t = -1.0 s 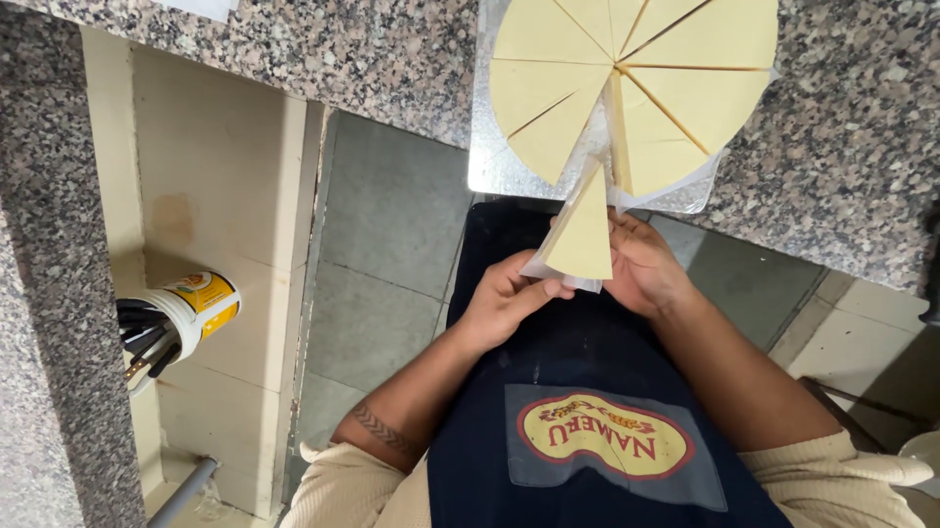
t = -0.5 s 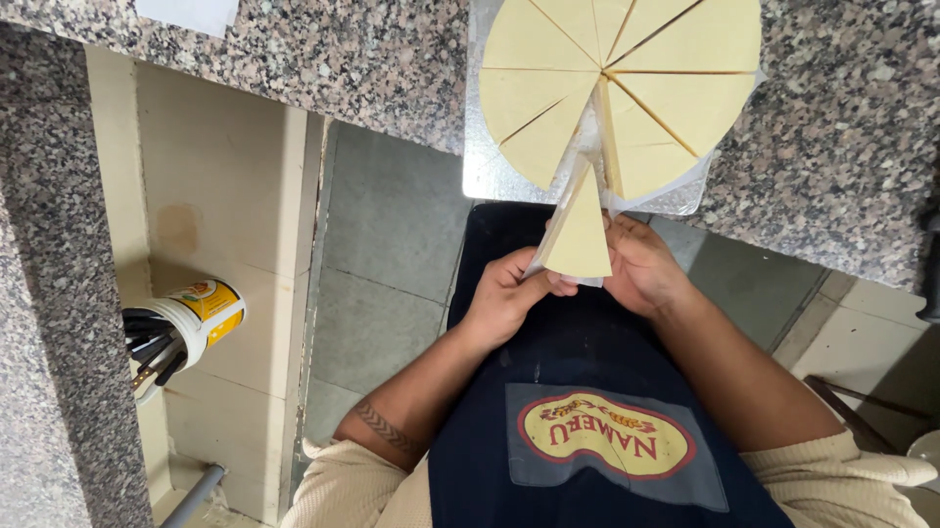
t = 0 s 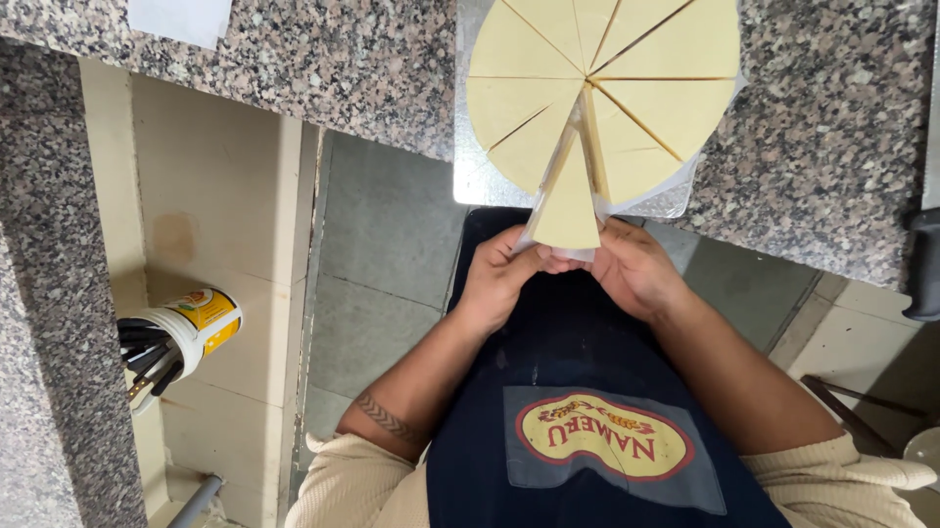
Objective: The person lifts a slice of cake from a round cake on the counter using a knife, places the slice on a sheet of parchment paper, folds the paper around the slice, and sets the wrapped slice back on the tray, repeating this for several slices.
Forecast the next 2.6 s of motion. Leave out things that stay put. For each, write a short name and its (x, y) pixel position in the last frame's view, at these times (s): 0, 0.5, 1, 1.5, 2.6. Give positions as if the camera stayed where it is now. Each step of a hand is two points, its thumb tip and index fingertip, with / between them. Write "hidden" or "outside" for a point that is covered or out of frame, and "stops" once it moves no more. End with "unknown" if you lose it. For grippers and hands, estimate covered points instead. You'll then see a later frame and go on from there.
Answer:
cake slice wrapped in parchment paper: (567, 199) (574, 178) (575, 173) (569, 171) (579, 154)
left hand: (546, 247)/(561, 242) (545, 228)/(558, 219) (540, 233)/(552, 232) (524, 257)/(551, 219) (533, 239)/(562, 203)
right hand: (596, 222)/(561, 230) (592, 239)/(573, 221) (589, 232)/(576, 215) (582, 228)/(568, 217) (596, 214)/(579, 212)

